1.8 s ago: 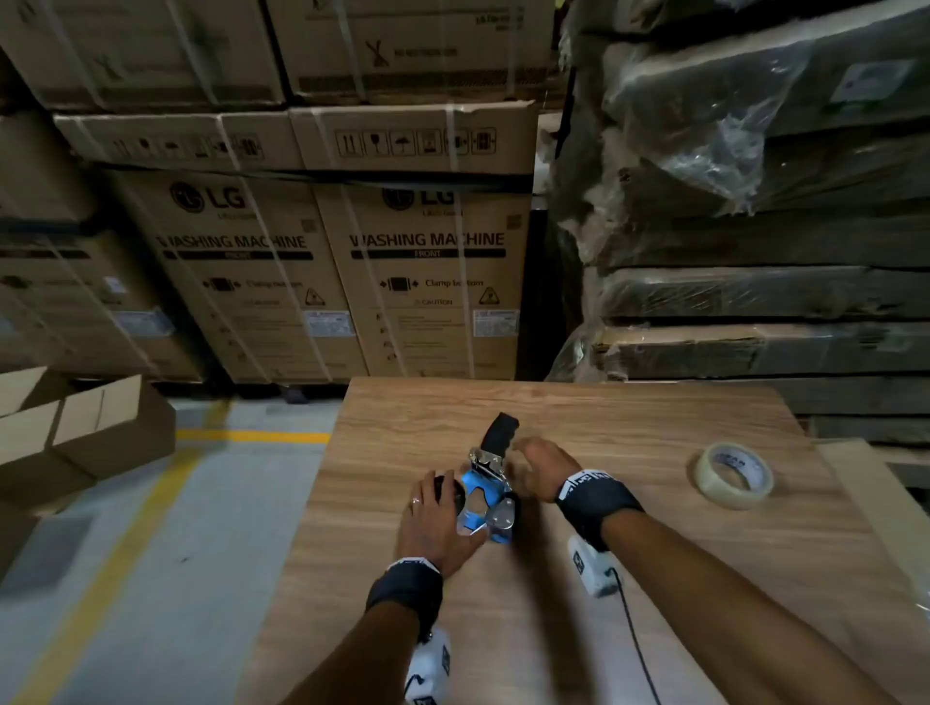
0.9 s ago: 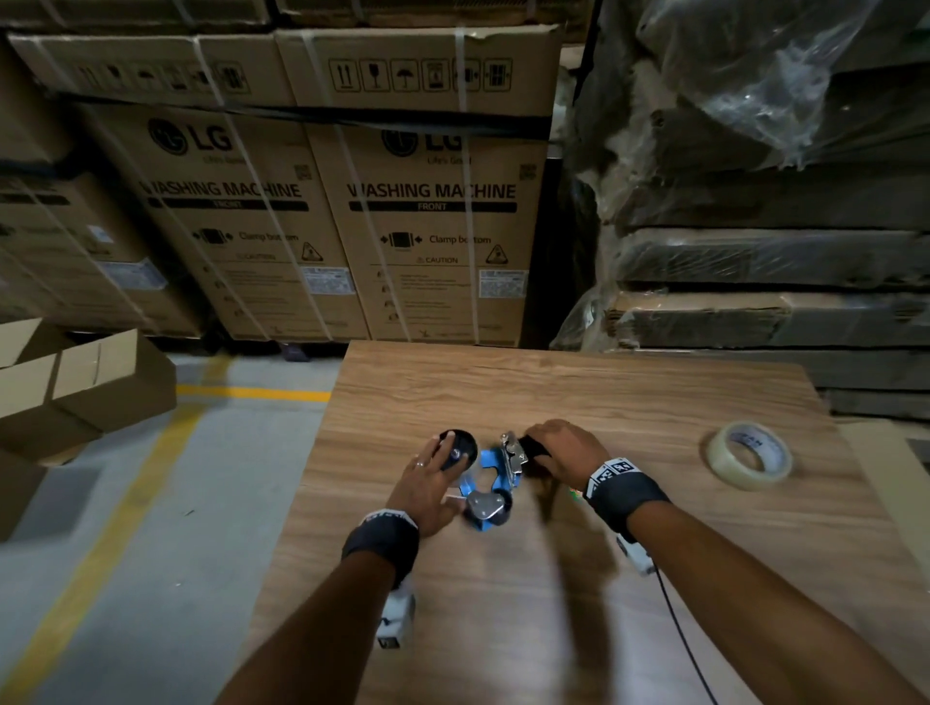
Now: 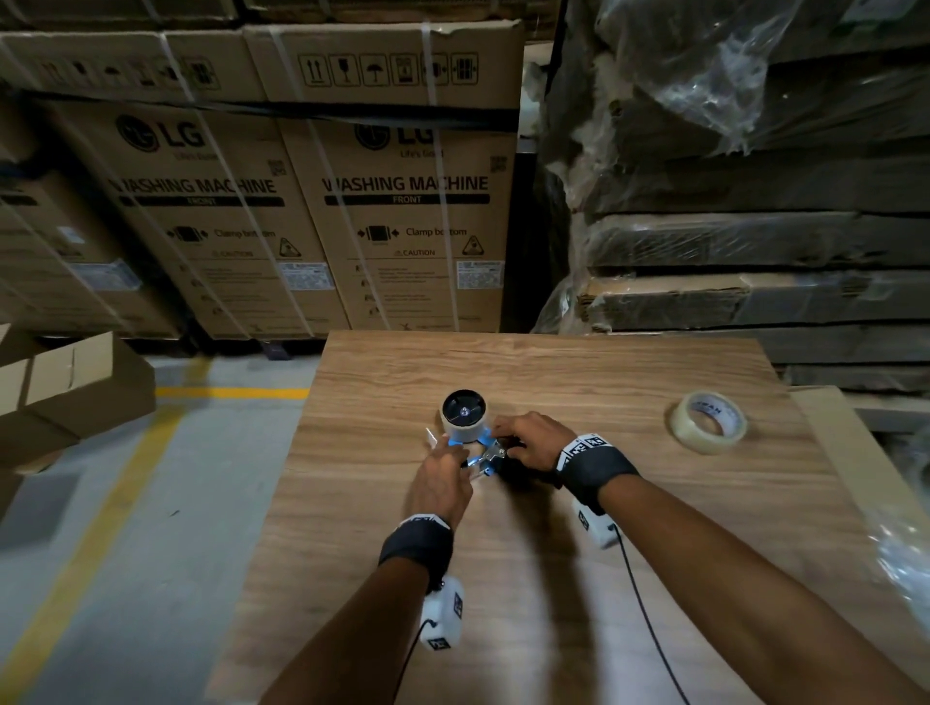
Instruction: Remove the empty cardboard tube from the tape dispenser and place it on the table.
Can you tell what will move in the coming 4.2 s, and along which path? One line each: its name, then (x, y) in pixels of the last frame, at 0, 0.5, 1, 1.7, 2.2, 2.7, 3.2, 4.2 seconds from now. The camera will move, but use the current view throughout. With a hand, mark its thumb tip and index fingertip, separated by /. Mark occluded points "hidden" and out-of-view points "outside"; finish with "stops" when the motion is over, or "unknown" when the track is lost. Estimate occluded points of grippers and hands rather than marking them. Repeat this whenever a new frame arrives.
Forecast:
blue tape dispenser with black handle: (485, 456) (508, 498) (514, 508) (522, 552) (524, 551) (532, 555) stops
empty cardboard tube: (465, 414) (524, 444) (533, 461) (544, 501) (544, 505) stops
left hand: (464, 480)/(468, 473) (467, 489)/(483, 478) (482, 461)/(484, 462) (492, 504)/(491, 489) (542, 476)/(538, 457) (532, 480)/(530, 472) (538, 479)/(531, 471) (542, 488)/(543, 476)
right hand: (514, 455)/(496, 441) (526, 502)/(519, 489) (549, 454)/(547, 431) (564, 503)/(557, 475) (563, 488)/(560, 478) (568, 490)/(561, 486) (565, 494)/(563, 490) (575, 494)/(567, 472)

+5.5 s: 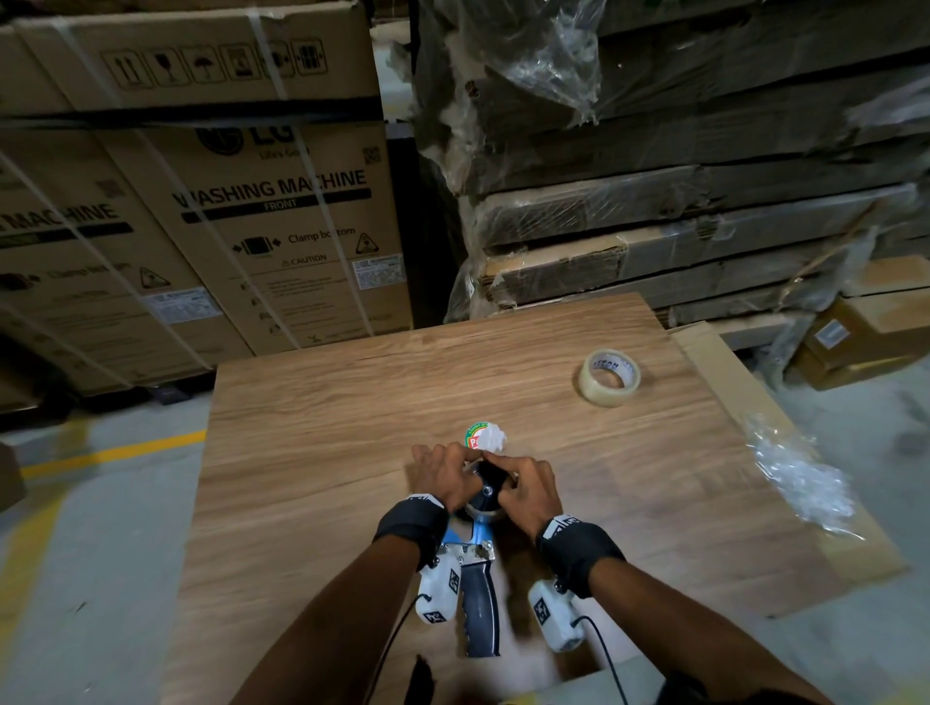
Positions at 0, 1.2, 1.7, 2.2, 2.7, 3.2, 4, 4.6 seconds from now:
blue tape dispenser with black handle: (475, 549) (473, 561) (477, 564) stops
empty cardboard tube: (485, 491) (486, 501) (490, 501) (488, 505) (487, 509) (488, 507) (514, 505) (684, 506)
left hand: (483, 472)/(477, 465) (482, 473)/(485, 463) (477, 559)/(481, 455) (487, 570)/(480, 455) (488, 570)/(482, 459) (488, 569)/(485, 474) (493, 554)/(481, 476) (501, 526)/(489, 479)
right hand: (510, 491)/(486, 458) (497, 498)/(484, 461) (479, 526)/(483, 463) (480, 527)/(480, 467) (483, 525)/(480, 470) (487, 530)/(487, 468) (512, 527)/(529, 457) (652, 512)/(680, 478)

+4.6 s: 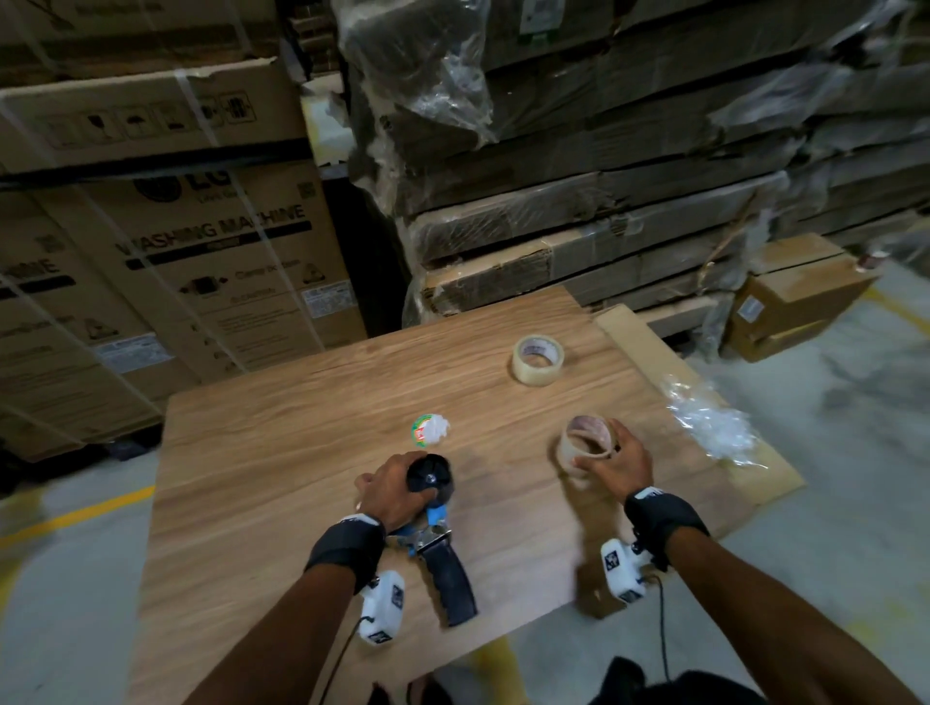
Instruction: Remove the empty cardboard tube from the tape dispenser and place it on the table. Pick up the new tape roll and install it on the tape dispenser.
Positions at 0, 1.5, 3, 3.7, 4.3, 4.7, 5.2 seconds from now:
blue tape dispenser with black handle: (429, 533) (428, 538) (472, 475) (497, 484) (480, 501) (477, 497) (492, 498)
empty cardboard tube: (586, 445) (631, 442) stops
left hand: (439, 494)/(430, 460) (394, 539)/(387, 517) (396, 490)/(426, 492) (448, 484)/(456, 491) (436, 511)/(444, 513) (434, 517)/(444, 523) (442, 524)/(450, 518)
right hand: (576, 466)/(597, 433) (453, 557)/(470, 552) (457, 522)/(458, 527) (480, 531)/(480, 535) (463, 552)/(462, 552) (457, 547)/(459, 554) (471, 543)/(474, 547)

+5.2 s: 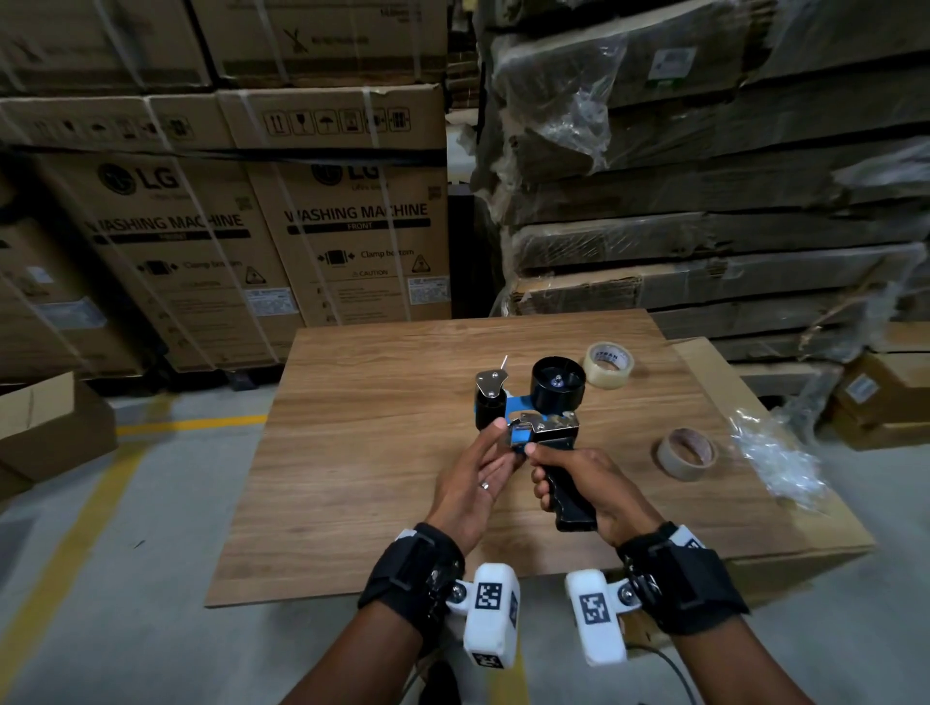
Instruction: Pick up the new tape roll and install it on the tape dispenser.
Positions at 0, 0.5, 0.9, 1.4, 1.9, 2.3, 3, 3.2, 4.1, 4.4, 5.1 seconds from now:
blue tape dispenser with black handle: (548, 427) (553, 416) (552, 412) (524, 416) (510, 409) (509, 404) (521, 402) stops
roll of clear packing tape: (609, 363) (609, 363) (609, 363) (609, 363) (609, 363) (609, 363) (609, 363) (608, 361) (593, 378) (590, 356) (569, 343)
left hand: (505, 428)/(509, 436) (513, 425)/(521, 427) (484, 410)/(502, 429) (472, 427)/(477, 434) (470, 413)/(473, 424) (470, 398)/(474, 408) (506, 373)/(513, 375) (510, 372)/(517, 372) (596, 359)/(595, 345) (577, 328)/(582, 335) (566, 331)/(569, 315)
right hand: (525, 452)/(525, 460) (529, 445)/(529, 452) (535, 444)/(532, 451) (508, 448)/(513, 458) (495, 433)/(501, 447) (496, 437)/(502, 449) (587, 383)/(602, 376) (586, 382)/(600, 365) (588, 375)/(588, 379) (585, 345)/(575, 342) (577, 315)/(572, 307)

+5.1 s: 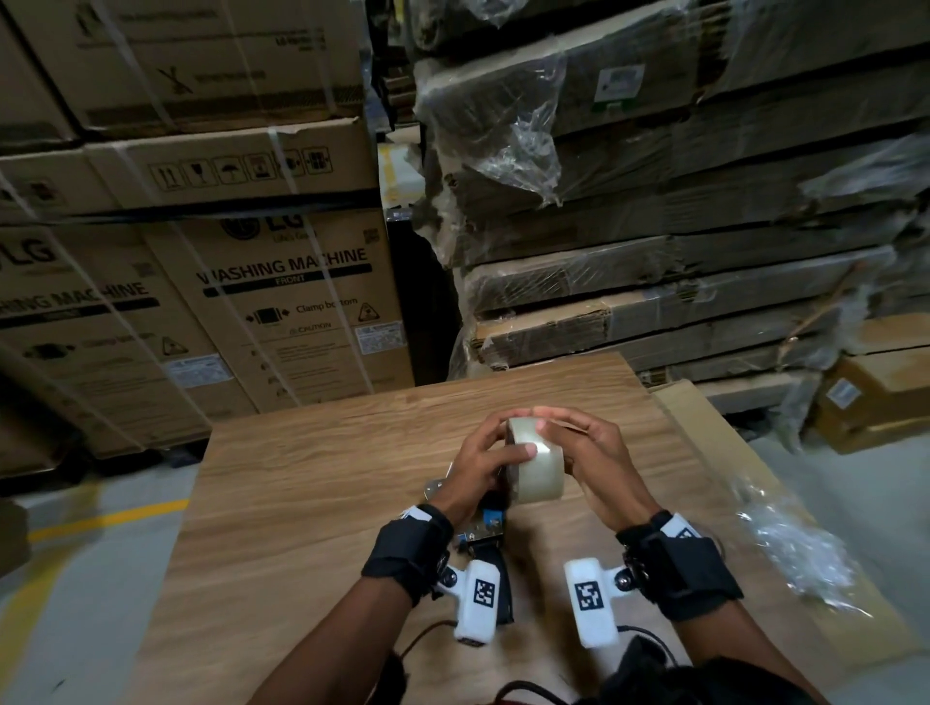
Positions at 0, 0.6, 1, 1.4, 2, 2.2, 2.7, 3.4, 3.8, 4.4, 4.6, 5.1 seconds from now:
roll of clear packing tape: (535, 459) (531, 466) (526, 464) (526, 460) (528, 467) (523, 465) (541, 474) (544, 474) (536, 472) (539, 480) stops
left hand: (529, 450)/(530, 419) (528, 461)/(523, 422) (517, 442)/(516, 422) (521, 451)/(512, 416) (521, 464)/(517, 422) (512, 441)/(518, 426) (539, 484)/(534, 428) (548, 488)/(534, 428) (538, 471)/(527, 428) (532, 454)/(539, 437) (543, 496)/(537, 433) (531, 457)/(539, 456)
right hand: (540, 427)/(534, 415) (538, 432)/(535, 430) (532, 444)/(525, 427) (532, 440)/(524, 414) (533, 434)/(523, 423) (527, 451)/(519, 419) (544, 437)/(534, 424) (546, 447)/(542, 435) (541, 456)/(532, 427) (541, 474)/(539, 433) (550, 451)/(547, 441) (543, 477)/(536, 443)

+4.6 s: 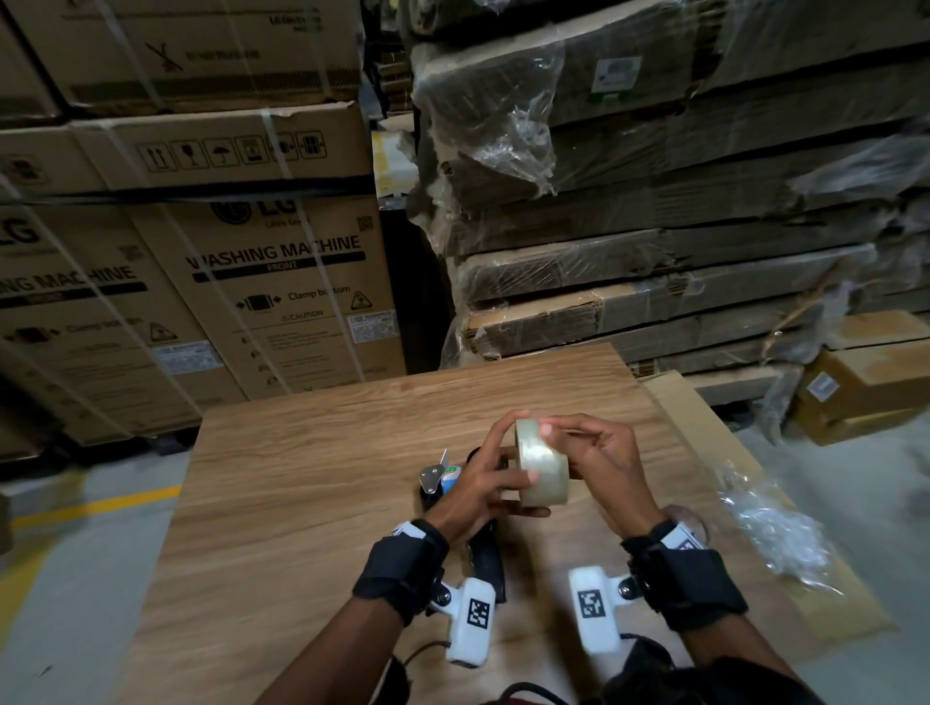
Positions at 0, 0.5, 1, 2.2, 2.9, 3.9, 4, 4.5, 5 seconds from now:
roll of clear packing tape: (542, 462) (535, 465) (539, 467) (537, 469) (534, 474) (536, 485) (538, 485) (537, 480) (524, 490)
left hand: (538, 477)/(532, 417) (527, 439)/(534, 440) (546, 478)/(529, 422) (552, 513)/(522, 427) (547, 512)/(525, 435) (515, 456)/(515, 462) (515, 452)/(513, 459) (503, 442)/(508, 452) (492, 451)/(499, 462)
right hand: (545, 433)/(542, 424) (539, 458)/(532, 426) (552, 422)/(535, 426) (543, 443)/(540, 446) (541, 440)/(530, 440) (531, 493)/(531, 424) (532, 492)/(531, 425) (536, 492)/(532, 421) (535, 517)/(529, 436)

